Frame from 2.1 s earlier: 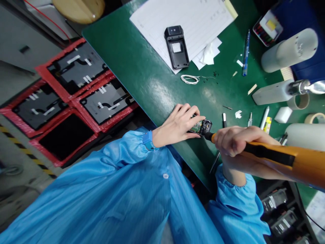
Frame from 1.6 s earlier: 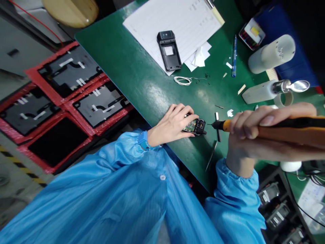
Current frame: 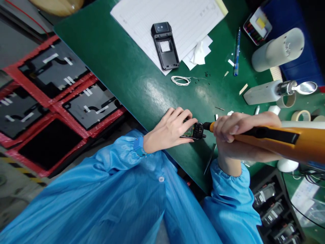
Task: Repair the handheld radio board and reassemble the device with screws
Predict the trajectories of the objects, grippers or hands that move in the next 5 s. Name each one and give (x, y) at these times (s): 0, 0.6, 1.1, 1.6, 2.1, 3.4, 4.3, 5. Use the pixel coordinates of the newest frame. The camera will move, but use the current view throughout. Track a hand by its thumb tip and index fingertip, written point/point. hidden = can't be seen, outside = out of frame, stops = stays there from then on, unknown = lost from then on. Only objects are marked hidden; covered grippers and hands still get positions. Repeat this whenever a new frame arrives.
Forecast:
orange electric screwdriver: (277, 139) (274, 136) (269, 132) (261, 133) (268, 134) outside stops
black handheld radio: (192, 130) (193, 130) (193, 131) (193, 131) (194, 130) (173, 118) (177, 126) (180, 145)
left hand: (191, 137)/(194, 121) (192, 137)/(194, 121) (193, 139)/(194, 121) (192, 138)/(193, 121) (192, 138)/(194, 121) (172, 94)/(188, 112) (181, 104)/(191, 124) (182, 159)/(186, 112)
right hand: (308, 154)/(231, 138) (321, 150)/(230, 135) outside/(237, 131) outside/(231, 135) outside/(247, 131) (302, 147)/(294, 134) (199, 118)/(202, 114) (205, 134)/(205, 137)

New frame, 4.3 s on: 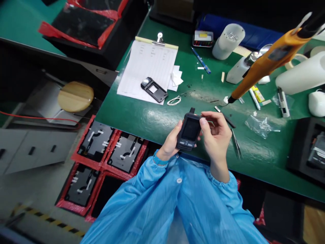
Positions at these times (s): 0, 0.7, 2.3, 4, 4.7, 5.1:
black handheld radio: (189, 131) (200, 144) (207, 140) (214, 146) (219, 154) (220, 155)
left hand: (182, 116)/(199, 124) (206, 152)/(190, 118) (216, 151)/(187, 115) (222, 160)/(193, 118) (227, 173)/(197, 120) (230, 175)/(206, 121)
right hand: (200, 118)/(201, 114) (211, 126)/(213, 128) unknown

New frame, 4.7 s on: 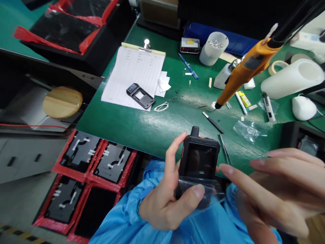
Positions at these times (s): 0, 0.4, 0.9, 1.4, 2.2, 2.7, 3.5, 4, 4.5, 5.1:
left hand: (205, 190)/(179, 129) (209, 191)/(187, 130) (208, 197)/(191, 136) (208, 194)/(191, 133) (208, 192)/(190, 133) (208, 192)/(190, 132) (206, 189)/(189, 133) (208, 192)/(191, 133) (205, 191)/(190, 133) (203, 188)/(182, 131)

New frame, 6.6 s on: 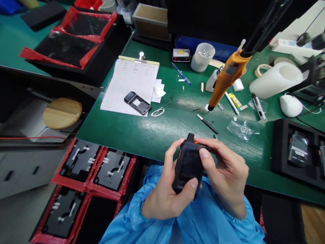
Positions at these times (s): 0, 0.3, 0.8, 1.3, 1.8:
left hand: (199, 178)/(180, 137) (203, 179)/(176, 134) (204, 176)/(182, 136) (203, 176)/(186, 138) (195, 172)/(171, 133)
right hand: (200, 148)/(194, 139) (196, 156)/(201, 133) (192, 145)/(195, 131) (186, 148)/(191, 135) (201, 141)/(201, 137)

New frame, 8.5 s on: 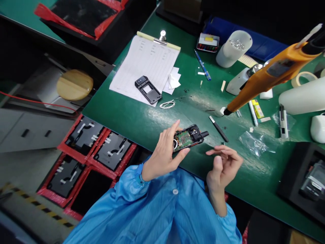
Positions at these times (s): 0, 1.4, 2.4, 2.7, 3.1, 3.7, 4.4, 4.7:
black handheld radio: (187, 138) (187, 173) (186, 190) (186, 192) (185, 181) (189, 143) (185, 141) (185, 142)
left hand: (187, 149)/(179, 119) (194, 163)/(192, 145) (193, 176)/(190, 161) (194, 181)/(190, 164) (189, 169)/(184, 154) (186, 140)/(175, 130) (147, 88)/(147, 82) (146, 90)/(143, 79)
right hand: (217, 155)/(219, 152) (200, 162)/(190, 163) (199, 181)/(190, 180) (199, 184)/(190, 182) (194, 171)/(188, 165) (183, 150)/(194, 133) (182, 149)/(189, 130) (181, 151)/(196, 129)

